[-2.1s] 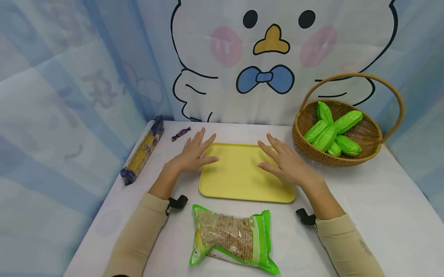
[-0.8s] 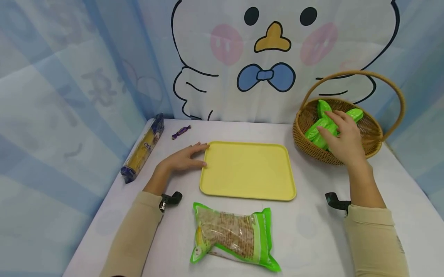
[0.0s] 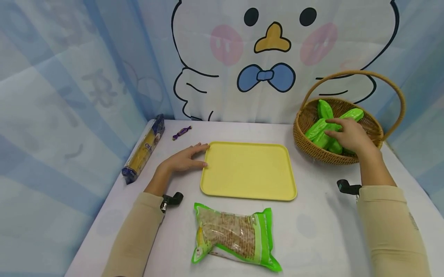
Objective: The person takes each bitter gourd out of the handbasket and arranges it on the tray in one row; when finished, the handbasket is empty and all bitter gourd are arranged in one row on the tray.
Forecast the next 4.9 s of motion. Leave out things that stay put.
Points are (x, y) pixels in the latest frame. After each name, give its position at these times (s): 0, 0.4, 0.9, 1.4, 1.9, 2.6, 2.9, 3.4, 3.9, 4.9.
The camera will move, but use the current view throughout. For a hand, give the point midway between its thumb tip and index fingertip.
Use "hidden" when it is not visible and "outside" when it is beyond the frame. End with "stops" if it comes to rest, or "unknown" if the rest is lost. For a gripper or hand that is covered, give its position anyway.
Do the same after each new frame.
green bitter gourd: (326, 135) (326, 136) (326, 133) (317, 117) (289, 133) (264, 143) (253, 145) (237, 155) (230, 161) (220, 161)
right hand: (324, 126) (324, 128) (326, 119) (321, 110) (294, 126) (265, 136) (251, 137) (233, 147) (227, 156) (220, 157)

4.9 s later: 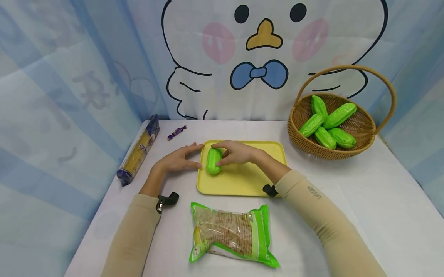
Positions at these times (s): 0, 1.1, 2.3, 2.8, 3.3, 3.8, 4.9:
right hand: (215, 155) (217, 157) (225, 143) (268, 113) (295, 106) (309, 105) (310, 117)

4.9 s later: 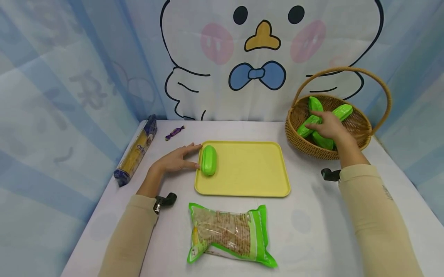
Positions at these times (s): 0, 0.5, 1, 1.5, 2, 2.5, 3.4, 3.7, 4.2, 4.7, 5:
green bitter gourd: (309, 126) (308, 127) (305, 130) (305, 131) (307, 131) (309, 130) (312, 126) (315, 114) (313, 104) (282, 120) (266, 135)
right hand: (307, 118) (307, 119) (304, 125) (302, 126) (302, 128) (303, 125) (306, 118) (309, 106) (312, 97) (280, 121) (263, 136)

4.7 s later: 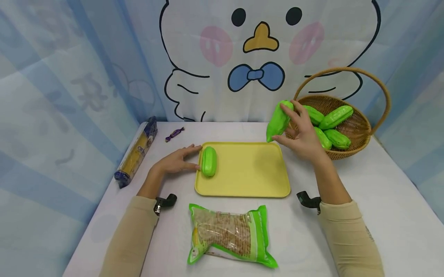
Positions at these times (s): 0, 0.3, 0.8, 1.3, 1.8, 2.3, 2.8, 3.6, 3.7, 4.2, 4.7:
green bitter gourd: (279, 121) (263, 136) (243, 155) (234, 162) (229, 163) (226, 162) stops
right hand: (278, 122) (262, 137) (241, 155) (232, 161) (228, 160) (226, 158) (225, 159) (225, 159) (225, 159) (236, 138) (268, 124)

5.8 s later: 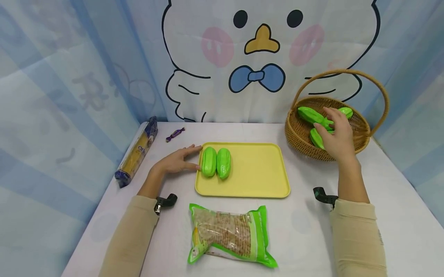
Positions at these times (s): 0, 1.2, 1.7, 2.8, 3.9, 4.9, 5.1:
green bitter gourd: (318, 139) (318, 139) (319, 139) (313, 139) (315, 127) (300, 112) (293, 115)
right hand: (318, 114) (315, 127) (314, 131) (307, 134) (311, 119) (301, 109) (294, 113)

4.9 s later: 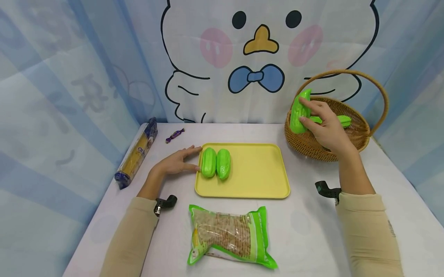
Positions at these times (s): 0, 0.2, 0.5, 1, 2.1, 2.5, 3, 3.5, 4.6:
green bitter gourd: (300, 112) (293, 115) (281, 121) (265, 131) (251, 149) (247, 158) (245, 164) (243, 164) (238, 164)
right hand: (300, 109) (293, 113) (281, 120) (266, 129) (250, 147) (245, 155) (243, 159) (241, 158) (237, 158)

